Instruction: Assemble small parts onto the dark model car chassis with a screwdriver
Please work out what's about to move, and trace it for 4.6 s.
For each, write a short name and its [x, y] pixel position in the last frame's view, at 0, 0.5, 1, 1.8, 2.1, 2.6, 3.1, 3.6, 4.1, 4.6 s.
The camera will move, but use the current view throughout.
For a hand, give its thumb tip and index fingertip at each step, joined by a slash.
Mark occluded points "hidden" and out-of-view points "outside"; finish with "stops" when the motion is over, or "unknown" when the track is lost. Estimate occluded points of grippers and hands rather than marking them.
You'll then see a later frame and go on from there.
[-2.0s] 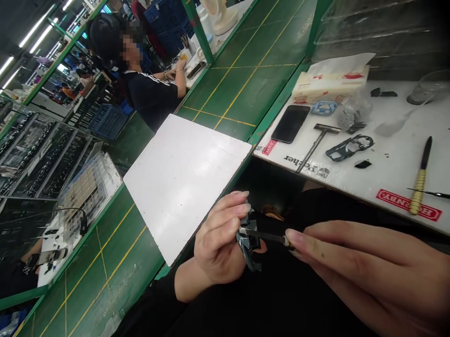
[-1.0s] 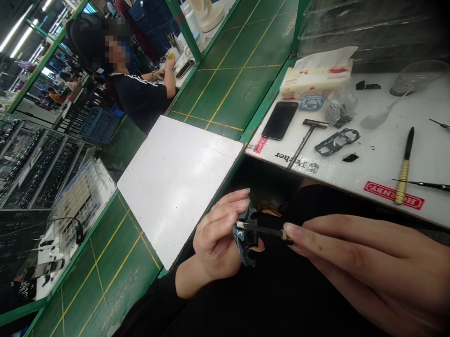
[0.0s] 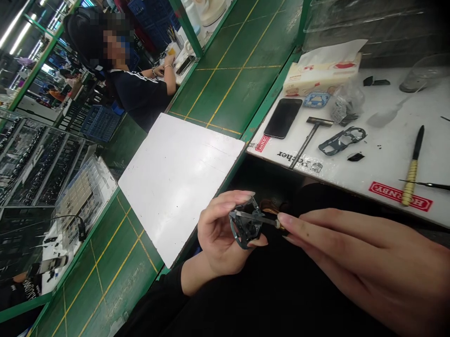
dark blue-gray model car body: [245, 224] [259, 211] [301, 202] [332, 201] [311, 208] [291, 211] [295, 220] [291, 221] [284, 217] [279, 216]
red-handled metal file: [271, 222] [286, 213] [333, 205] [377, 214] [352, 221] [319, 220] [320, 224] [315, 227] [309, 226] [305, 225]
left hand: [271, 246]/[233, 207] [272, 230]/[247, 198] [311, 217]/[301, 185] [341, 218]/[334, 184] [319, 221]/[310, 191] [305, 222]/[291, 195] [307, 234]/[294, 204] [305, 238]/[289, 206] [299, 234]/[283, 205] [293, 232]/[279, 203]
right hand: [315, 242]/[284, 220] [337, 238]/[300, 216] [362, 221]/[350, 202] [399, 231]/[390, 212] [368, 236]/[356, 218] [339, 237]/[324, 218] [349, 244]/[333, 227] [344, 248]/[325, 230] [333, 245]/[317, 224] [329, 244]/[309, 226]

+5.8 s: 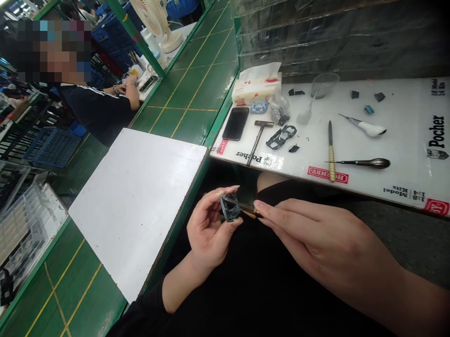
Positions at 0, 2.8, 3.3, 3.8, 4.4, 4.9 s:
dark blue-gray model car body: [230, 207] hidden hidden [259, 209] [261, 224] [261, 229]
red-handled metal file: [250, 209] [321, 155] stops

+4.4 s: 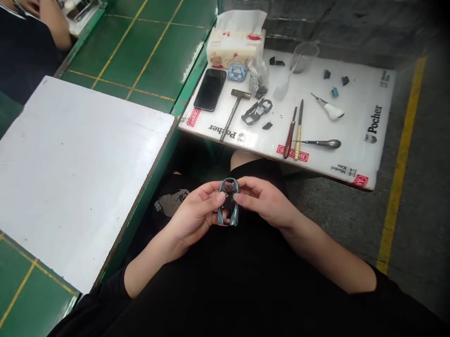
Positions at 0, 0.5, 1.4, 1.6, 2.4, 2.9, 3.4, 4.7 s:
dark blue-gray model car body: [229, 201] [228, 206] [226, 200] [225, 199] [230, 203] [227, 195] [228, 194] [239, 195]
left hand: [229, 194]/[232, 187] [232, 204]/[230, 189] [225, 193]/[227, 183] [224, 190]/[229, 183] [235, 200]/[234, 186] [232, 199]/[224, 192] [229, 199]/[221, 192] [237, 204]/[233, 190]
right hand: [231, 200]/[230, 195] [234, 197]/[244, 208] [235, 197]/[242, 206] [234, 198]/[240, 205] [236, 188]/[235, 194] [235, 198]/[238, 202] [237, 196]/[239, 201] [247, 181]/[249, 192]

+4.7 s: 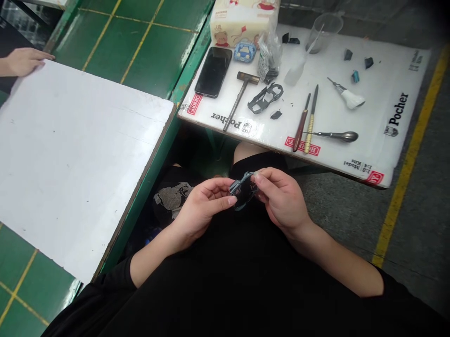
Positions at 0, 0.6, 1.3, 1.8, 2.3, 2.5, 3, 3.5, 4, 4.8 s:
dark blue-gray model car body: [243, 190] [240, 191] [237, 194] [241, 195] [242, 193] [240, 190] [236, 191] [236, 194] [240, 190] [248, 213]
left hand: [241, 200]/[237, 185] [235, 191]/[234, 184] [234, 189]/[233, 184] [246, 209]/[240, 183] [244, 205]/[237, 182] [244, 207]/[241, 187] [232, 189]/[233, 181] [234, 189]/[233, 184] [242, 204]/[239, 187] [241, 206]/[257, 198]
right hand: [252, 175]/[254, 187] [249, 175]/[252, 188] [247, 177]/[250, 188] [239, 183]/[240, 185] [245, 178]/[245, 184] [249, 174]/[250, 189] [245, 176]/[245, 190] [248, 178]/[247, 190] [252, 178]/[249, 189] [267, 198]/[254, 199]

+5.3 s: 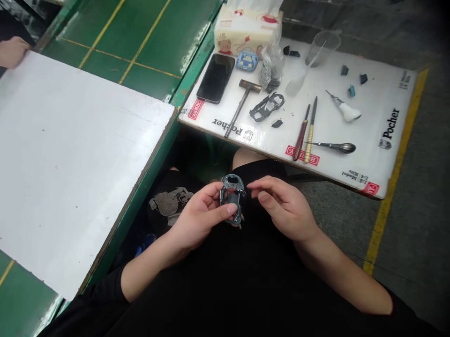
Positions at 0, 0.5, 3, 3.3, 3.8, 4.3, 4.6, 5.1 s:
dark blue-gray model car body: [232, 198] [196, 188] [189, 176] [216, 185] [211, 181] [227, 195] [226, 198] [226, 202]
screwdriver with bulbous metal handle: [339, 147] [339, 147] [339, 147] [336, 142] [344, 139] [300, 165] [266, 169] [259, 173]
left hand: [241, 206]/[238, 193] [208, 192]/[205, 181] [197, 175]/[194, 168] [227, 186]/[220, 175] [227, 188]/[222, 175] [245, 200]/[229, 190] [248, 207]/[231, 195] [248, 209]/[231, 198]
right hand: [255, 193]/[247, 189] [299, 141]/[296, 144] [304, 157]/[293, 159] [341, 135]/[329, 131] [339, 146]/[340, 136] [271, 174]/[280, 145] [250, 175]/[253, 149] [246, 180]/[241, 151]

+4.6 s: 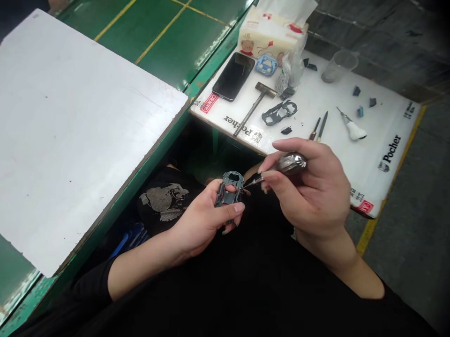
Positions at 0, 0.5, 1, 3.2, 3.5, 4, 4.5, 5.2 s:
dark blue-gray model car body: [230, 194] [229, 197] [229, 199] [227, 192] [240, 198] [233, 198] [227, 187] [229, 190]
screwdriver with bulbous metal handle: [281, 167] [273, 170] [256, 172] [343, 164] stops
left hand: [252, 204]/[234, 192] [251, 207]/[233, 195] [248, 208]/[233, 196] [248, 214]/[233, 190] [254, 229]/[244, 196] [249, 207]/[240, 194] [230, 187]/[228, 195] [233, 193]/[230, 204]
right hand: [262, 172]/[270, 146] [256, 177]/[257, 147] [242, 179]/[237, 154] [332, 165]/[342, 160] [281, 182]/[284, 164] [233, 190]/[234, 187] [244, 181]/[238, 175] [238, 181]/[237, 186]

